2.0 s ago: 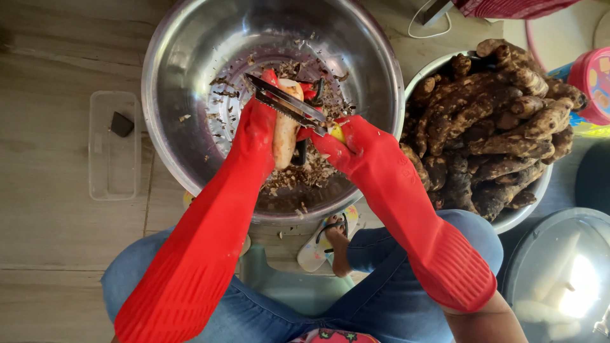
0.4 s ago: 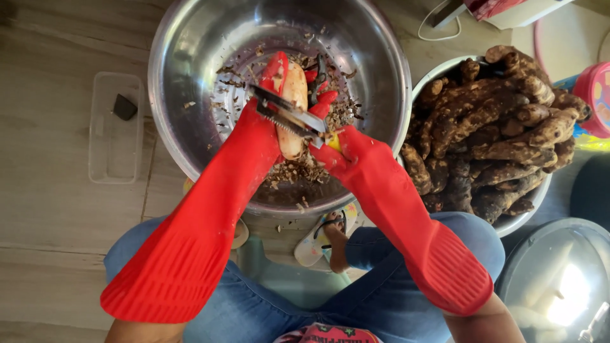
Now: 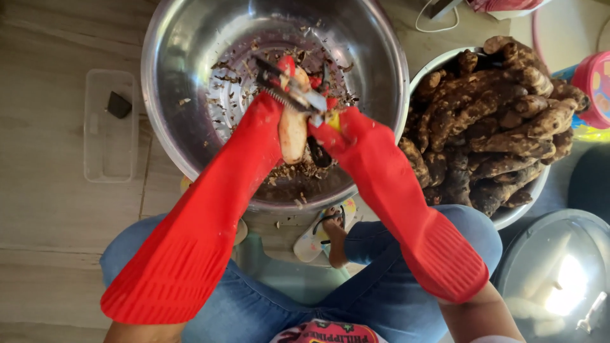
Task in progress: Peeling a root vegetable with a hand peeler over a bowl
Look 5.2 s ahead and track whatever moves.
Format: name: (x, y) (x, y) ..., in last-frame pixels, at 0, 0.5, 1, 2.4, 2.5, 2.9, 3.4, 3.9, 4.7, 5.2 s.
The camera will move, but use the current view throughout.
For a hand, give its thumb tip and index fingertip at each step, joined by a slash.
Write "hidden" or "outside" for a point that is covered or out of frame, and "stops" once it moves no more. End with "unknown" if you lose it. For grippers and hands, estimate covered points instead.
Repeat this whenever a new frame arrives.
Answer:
pale peeled root vegetable: (295, 117) (262, 88) (260, 81) (263, 93) (264, 93) (278, 98) (284, 99) (289, 91) (281, 90) (296, 90)
yellow-handled metal peeler: (305, 101) (283, 148) (279, 142) (303, 157) (301, 155) (296, 166) stops
black Y-shaped peeler: (319, 129) (294, 90) (290, 85) (291, 92) (292, 94) (301, 104) (378, 69) (334, 73) (351, 63) (332, 69)
left hand: (282, 68)/(296, 91) (226, 45)/(264, 41) (216, 38)/(259, 33) (244, 45)/(264, 45) (245, 45)/(265, 45) (279, 51)/(298, 56) (263, 43)/(290, 56) (286, 58)/(266, 44) (252, 60)/(277, 46) (281, 65)/(291, 42)
right hand: (320, 135)/(332, 138) (307, 169)/(321, 164) (306, 174)/(308, 160) (305, 174)/(311, 173) (303, 171)/(312, 172) (319, 111)/(302, 103) (366, 66)/(350, 106) (308, 90)/(302, 73) (327, 76)/(319, 73) (305, 80)/(313, 75)

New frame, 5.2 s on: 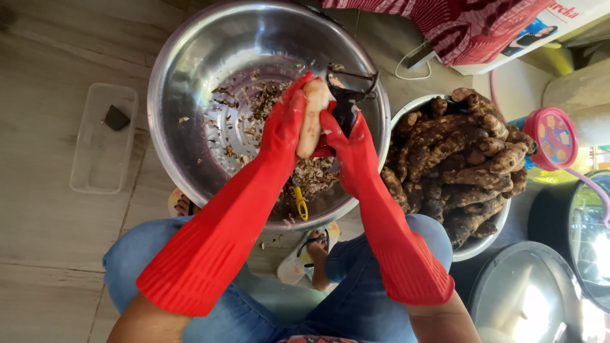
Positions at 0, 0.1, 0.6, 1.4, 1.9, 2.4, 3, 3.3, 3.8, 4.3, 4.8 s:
pale peeled root vegetable: (312, 117) (307, 115) (306, 117) (304, 107) (295, 96) (300, 103) (289, 94) (288, 101) (285, 95) (287, 108) (290, 109)
black Y-shaped peeler: (346, 103) (345, 100) (353, 124) (322, 135) (334, 182) (317, 137) (329, 177) (325, 143) (316, 156) (330, 124) (316, 139)
left hand: (301, 95)/(308, 77) (290, 90)/(310, 78) (293, 82)/(320, 81) (282, 75)/(305, 63) (272, 60)/(296, 47) (280, 63)/(314, 54) (266, 52)/(304, 42) (280, 57)/(316, 50) (267, 56)/(313, 38) (271, 55)/(314, 57) (265, 59)/(316, 47)
right hand: (323, 109)/(328, 106) (325, 110)/(327, 106) (367, 119)/(335, 144) (337, 118)/(306, 167) (348, 161)/(318, 210) (335, 128)/(296, 172) (348, 167)/(310, 210) (348, 135)/(303, 178) (334, 145)/(295, 192) (355, 114)/(308, 161) (338, 132)/(302, 177)

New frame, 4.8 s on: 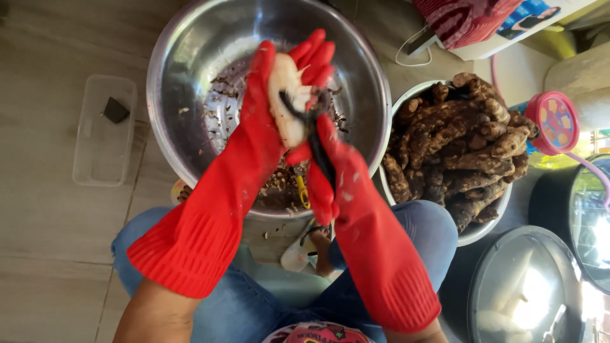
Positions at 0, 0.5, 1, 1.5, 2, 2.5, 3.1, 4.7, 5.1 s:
pale peeled root vegetable: (287, 100) (300, 96) (309, 108) (305, 108) (301, 114) (301, 119) (300, 117) (304, 119) (304, 113)
black Y-shaped peeler: (314, 130) (328, 132) (356, 115) (326, 116) (335, 154) (331, 165) (325, 139) (340, 113) (333, 129)
left hand: (260, 49)/(312, 37) (267, 52)/(321, 33) (286, 60)/(326, 52) (287, 63)/(322, 55) (284, 59)/(316, 58) (294, 68)/(314, 66) (287, 59)/(314, 55) (320, 101)/(324, 92) (292, 68)/(315, 84)
right hand: (335, 121)/(301, 169) (339, 130)/(309, 130) (344, 121)/(326, 115) (344, 102)/(317, 153) (352, 136)/(317, 186) (350, 152)/(314, 197) (349, 130)/(308, 175) (351, 109)/(323, 139) (344, 125)/(324, 166)

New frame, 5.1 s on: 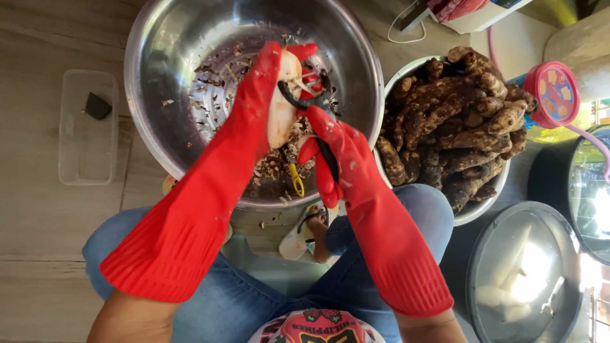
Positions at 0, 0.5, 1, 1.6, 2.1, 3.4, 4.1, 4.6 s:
pale peeled root vegetable: (283, 100) (276, 95) (276, 94) (270, 91) (264, 82) (276, 89) (281, 93) (272, 94)
black Y-shaped peeler: (315, 116) (325, 112) (304, 113) (309, 138) (303, 170) (312, 170) (312, 163) (337, 148)
left hand: (266, 51)/(294, 67) (262, 44)/(303, 44) (247, 45)/(306, 42) (242, 42)/(289, 36) (232, 33)/(278, 26) (246, 38)/(291, 35) (264, 41)/(298, 49) (244, 37)/(289, 31)
right hand: (325, 112)/(307, 156) (337, 106)/(311, 159) (318, 107)/(290, 156) (327, 131)/(299, 179) (315, 159)/(294, 207) (325, 161)/(301, 203) (321, 156)/(299, 194) (340, 147)/(318, 171)

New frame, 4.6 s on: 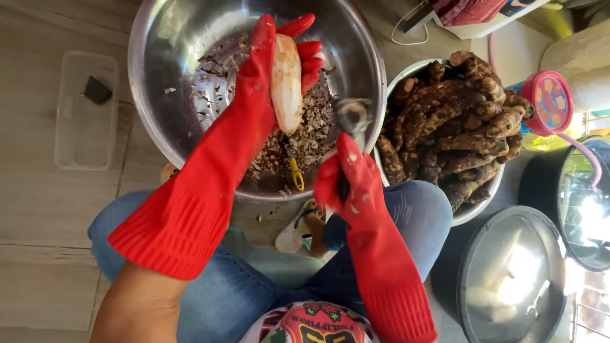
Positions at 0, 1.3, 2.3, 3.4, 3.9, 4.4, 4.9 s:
pale peeled root vegetable: (287, 84) (300, 88) (299, 79) (329, 73) (289, 87) (289, 88) (278, 90)
black Y-shaped peeler: (349, 143) (341, 88) (344, 118) (380, 98) (375, 94) (308, 106) (304, 107)
left hand: (264, 22)/(308, 20) (276, 50)/(305, 50) (282, 37)/(329, 35) (312, 41)/(333, 25) (261, 47)/(306, 38) (264, 49)/(296, 53) (252, 60)/(273, 44)
right hand: (352, 142)/(327, 165) (338, 84)/(324, 117) (349, 115)/(326, 152) (353, 97)/(352, 88) (379, 91)/(348, 127) (317, 103)/(297, 146) (314, 105)/(293, 149)

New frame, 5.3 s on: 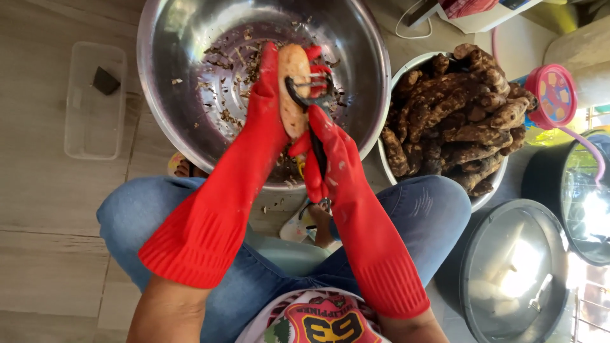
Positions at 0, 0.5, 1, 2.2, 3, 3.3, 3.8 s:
pale peeled root vegetable: (294, 91) (298, 94) (295, 92) (290, 88) (290, 100) (290, 101) (277, 101)
black Y-shaped peeler: (312, 116) (315, 135) (322, 116) (322, 162) (327, 159) (325, 166) (312, 140)
left hand: (268, 48)/(316, 49) (275, 52)/(315, 66) (276, 42)/(323, 49) (270, 44)/(299, 51) (283, 52)/(293, 62) (275, 47)/(288, 60) (265, 59)/(272, 55)
right hand: (324, 109)/(298, 152) (326, 127)/(300, 166) (336, 110)/(308, 154) (331, 152)/(313, 189) (331, 152)/(318, 189) (332, 162)/(320, 192) (302, 143)/(303, 148)

